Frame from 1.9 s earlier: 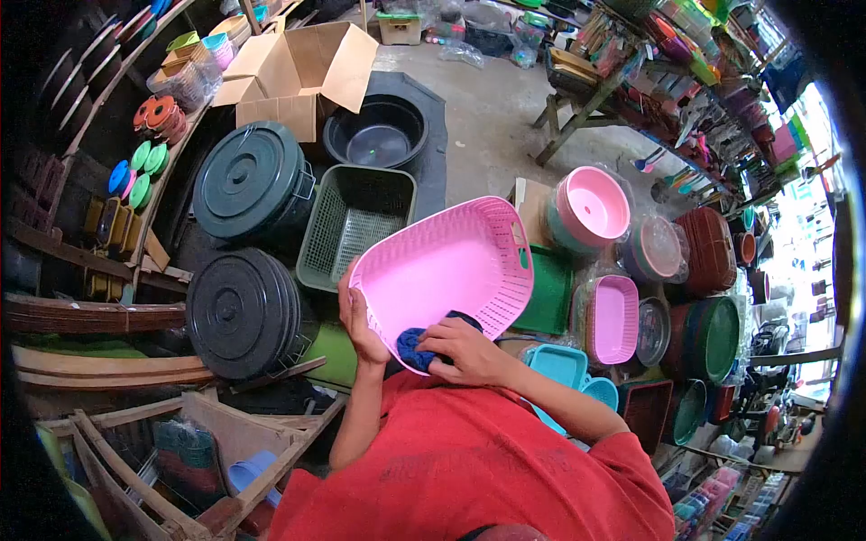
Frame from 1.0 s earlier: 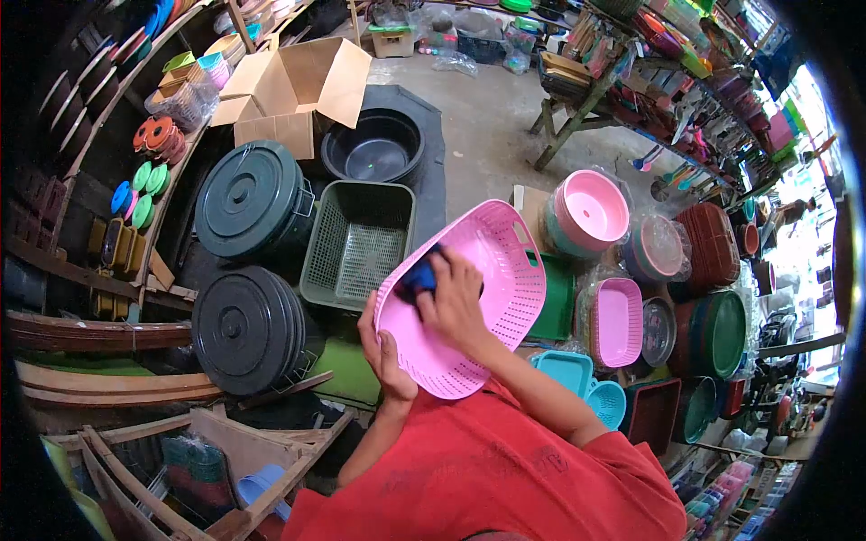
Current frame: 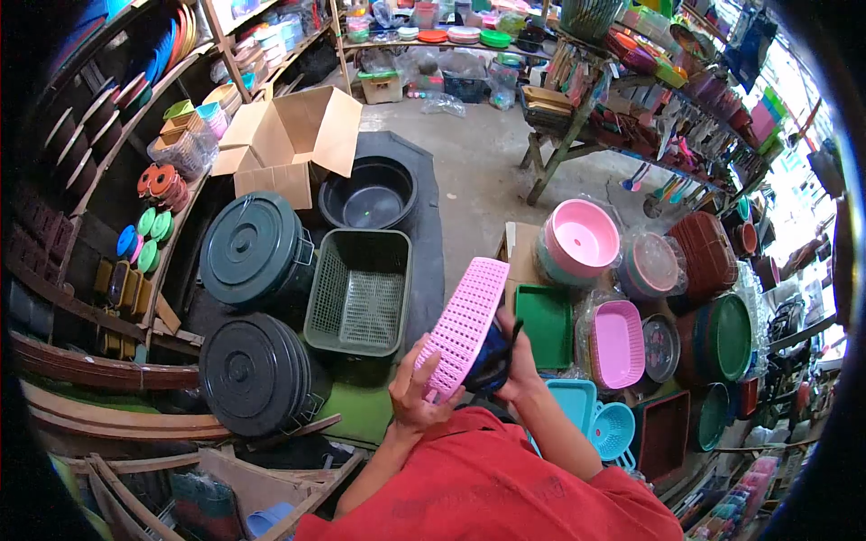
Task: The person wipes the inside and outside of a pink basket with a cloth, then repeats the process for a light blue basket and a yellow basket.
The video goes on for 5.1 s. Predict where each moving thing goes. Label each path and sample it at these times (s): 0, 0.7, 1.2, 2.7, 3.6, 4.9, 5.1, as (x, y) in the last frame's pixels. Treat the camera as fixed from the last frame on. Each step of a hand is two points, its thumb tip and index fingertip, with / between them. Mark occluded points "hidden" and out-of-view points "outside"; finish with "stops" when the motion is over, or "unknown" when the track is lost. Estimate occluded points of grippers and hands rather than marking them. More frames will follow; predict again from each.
pink perforated basket: (463, 327) (399, 318) (401, 299) (418, 344) (383, 354) (376, 291) (381, 288)
dark blue cloth: (490, 360) (464, 378) (426, 345) (426, 295) (453, 273) (402, 396) (407, 390)
left hand: (459, 384)/(431, 349) (328, 338)/(352, 315) (389, 339)/(420, 318) (339, 375)/(372, 393) (276, 389)/(308, 359) (351, 359)/(375, 344) (351, 353)/(372, 339)
right hand: (502, 313)/(465, 316) (459, 377)/(457, 372) (423, 375)/(413, 320) (431, 319)/(418, 283) (458, 291)/(451, 289) (419, 416)/(380, 406) (431, 388)/(396, 366)

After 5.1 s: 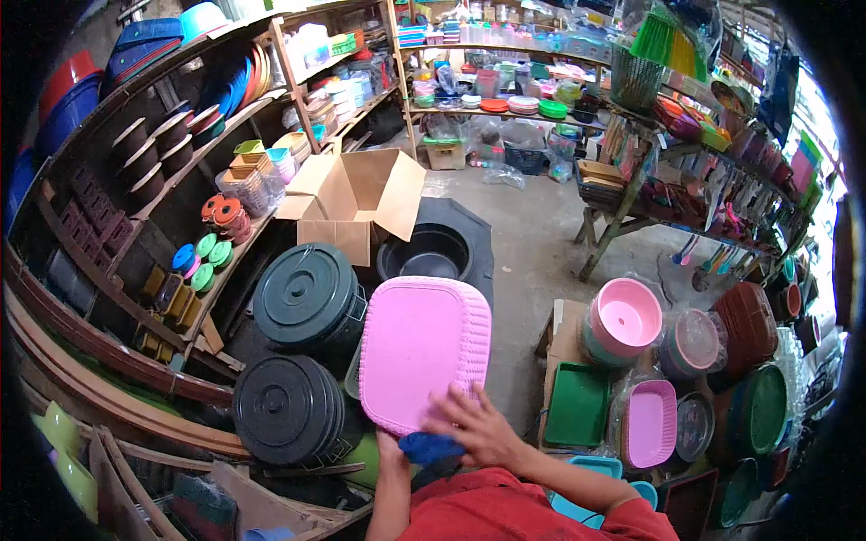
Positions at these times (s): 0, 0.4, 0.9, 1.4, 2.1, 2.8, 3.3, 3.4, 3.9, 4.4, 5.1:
pink perforated basket: (424, 354) (447, 389) (435, 421) (491, 432) (593, 438) (650, 425) stops
dark blue cloth: (430, 448) (541, 323) (552, 367) (586, 418) (626, 493) (659, 476) (655, 470) (664, 470) (658, 459) (550, 433) (496, 439)
left hand: (386, 408)/(408, 399) (355, 410)/(382, 391) (342, 424)/(348, 403) (430, 425)/(418, 427) (588, 404)/(593, 383) (648, 390)/(653, 380) (649, 388)/(657, 378) (648, 388)/(657, 378) (626, 410)/(629, 395) (497, 435)/(494, 429) (463, 428)/(460, 430)
right hand: (453, 449)/(424, 425) (547, 329)/(550, 310) (561, 384)/(556, 359) (590, 402)/(576, 406) (623, 490)/(625, 483) (661, 467)/(661, 473) (658, 462)/(657, 469) (668, 463)/(666, 468) (664, 459)/(658, 454) (552, 433)/(543, 432) (496, 440)/(501, 443)

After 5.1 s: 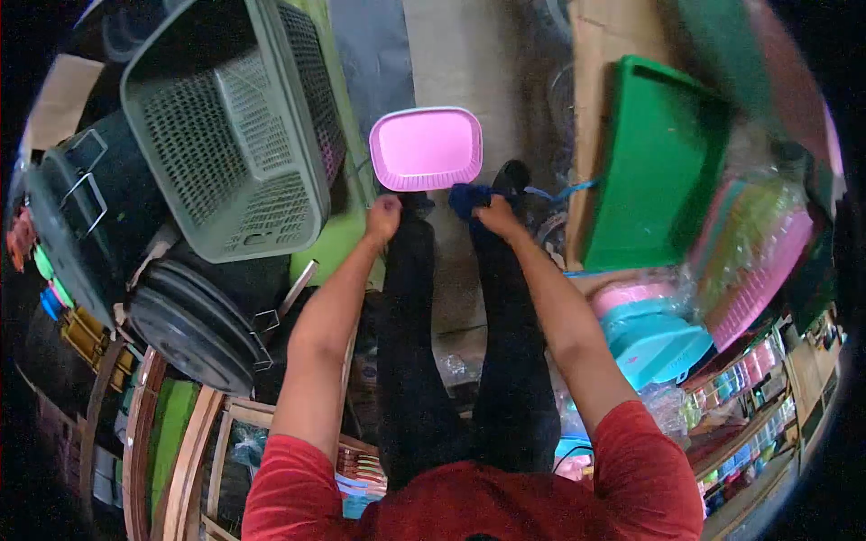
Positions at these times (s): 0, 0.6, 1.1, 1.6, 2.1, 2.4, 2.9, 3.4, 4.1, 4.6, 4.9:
pink perforated basket: (426, 149) (424, 149) (428, 197) (391, 317) outside outside hidden hidden hidden hidden hidden
dark blue cloth: (470, 202) (475, 151) (490, 182) (503, 217) hidden hidden hidden hidden hidden hidden outside
left hand: (398, 200)/(396, 201) (386, 163)/(379, 161) (383, 207)/(373, 205) (355, 386)/(321, 346) outside/(323, 534) outside outside unknown
right hand: (471, 211)/(481, 202) (473, 159)/(477, 157) (486, 187)/(493, 184) (503, 215)/(542, 200) unknown

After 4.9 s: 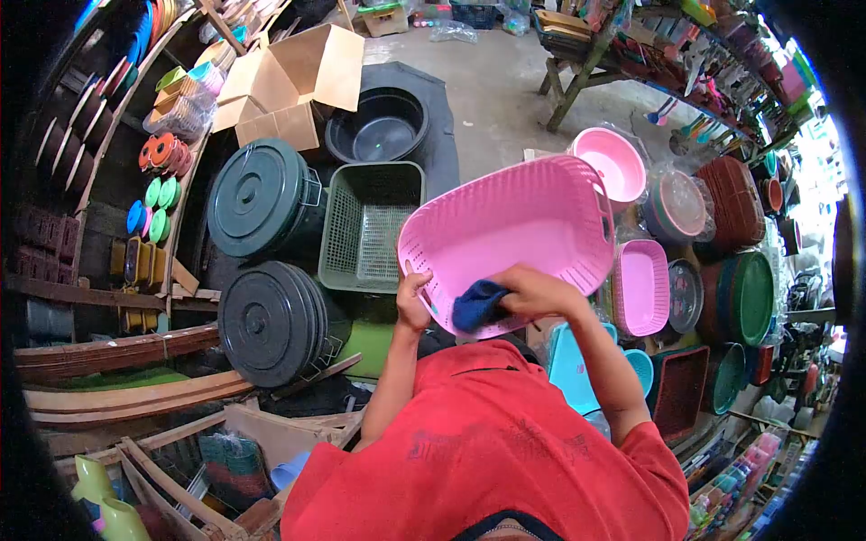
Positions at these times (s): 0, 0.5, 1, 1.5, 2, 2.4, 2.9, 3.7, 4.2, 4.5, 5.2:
pink perforated basket: (507, 242) (493, 218) (479, 218) (446, 237) (453, 257) (449, 270) (475, 252) (509, 268) (520, 272) (508, 260) (499, 224)
dark blue cloth: (478, 306) (441, 301) (452, 292) (497, 255) (526, 238) (517, 254) (542, 198) (471, 264) (477, 304) (491, 319) (549, 159)
left hand: (416, 268)/(420, 247) (387, 250)/(426, 239) (367, 254)/(383, 222) (336, 260)/(358, 225) (360, 259)/(376, 236) (355, 283)/(373, 243) (390, 288)/(395, 250) (415, 305)/(418, 256) (399, 286)/(439, 261) (394, 275)/(428, 248) (392, 282)/(401, 240)
right hand: (502, 300)/(482, 287) (477, 316)/(457, 294) (478, 308)/(449, 290) (508, 275)/(492, 248) (548, 247)/(537, 226) (521, 283)/(511, 263) (542, 233)/(555, 201) (453, 304)/(445, 253) (485, 347)/(455, 322) (493, 349)/(476, 328) (546, 186)/(567, 153)

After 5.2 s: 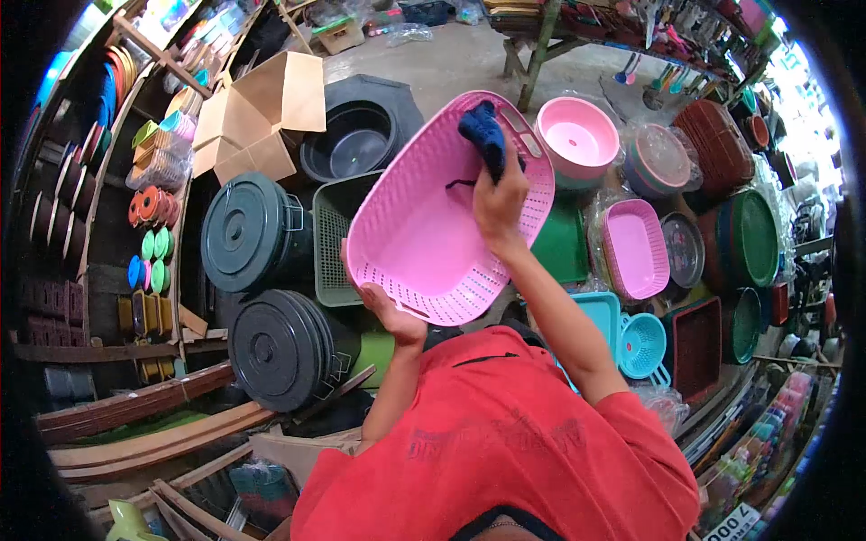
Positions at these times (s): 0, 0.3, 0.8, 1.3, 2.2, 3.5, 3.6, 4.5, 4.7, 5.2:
pink perforated basket: (449, 212) (429, 211) (405, 210) (400, 223) (471, 283) (462, 273) (456, 265) (481, 247) (458, 224) (421, 233)
dark blue cloth: (483, 137) (434, 197) (467, 189) (443, 256) (513, 212) (433, 197) (426, 216) (421, 269) (453, 294) (539, 192)
left hand: (352, 287)/(358, 247) (355, 303)/(345, 251) (334, 299)/(321, 266) (345, 320)/(324, 276) (427, 280)/(433, 290) (452, 270)/(459, 256) (436, 261)/(438, 235) (388, 257)/(424, 243) (369, 255)/(397, 232) (354, 297)/(372, 276)
right hand: (487, 164)/(500, 127) (422, 235)/(422, 180) (472, 190)/(470, 182) (434, 289)/(430, 252) (517, 236)/(507, 212) (442, 225)/(440, 174) (436, 246)/(429, 197) (426, 294)/(406, 258) (463, 313)/(437, 295) (524, 210)/(514, 204)

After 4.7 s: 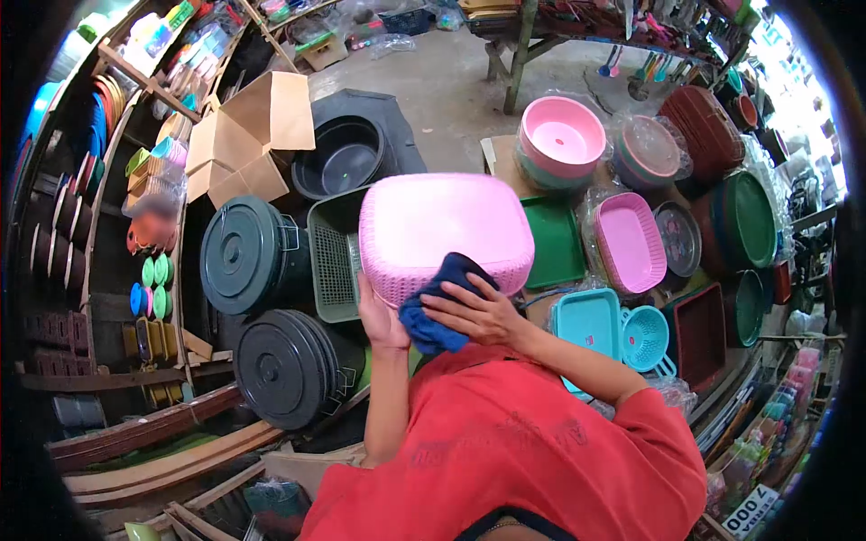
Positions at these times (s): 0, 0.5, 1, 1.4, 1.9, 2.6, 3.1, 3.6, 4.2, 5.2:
pink perforated basket: (445, 235) (411, 247) (449, 301) (430, 268) (451, 274) (417, 245) (397, 246) (443, 276) (404, 228) (394, 258)
dark blue cloth: (444, 306) (522, 198) (456, 236) (481, 198) (445, 247) (430, 294) (495, 254) (421, 220) (412, 316) (466, 224)
left hand: (360, 273)/(385, 248) (350, 314)/(366, 292) (341, 274)/(373, 260) (363, 280)/(376, 301) (424, 270)/(437, 264) (351, 250)/(377, 222) (318, 260)/(340, 231) (345, 285)/(375, 245) (315, 293)/(331, 253) (302, 306)/(320, 269)
right hand: (455, 323)/(428, 308) (507, 218)/(498, 212) (458, 266)/(450, 253) (483, 230)/(473, 203) (446, 276)/(442, 215) (443, 325)/(418, 288) (495, 284)/(482, 249) (425, 256)/(409, 195) (425, 342)/(384, 302) (466, 269)/(459, 209)

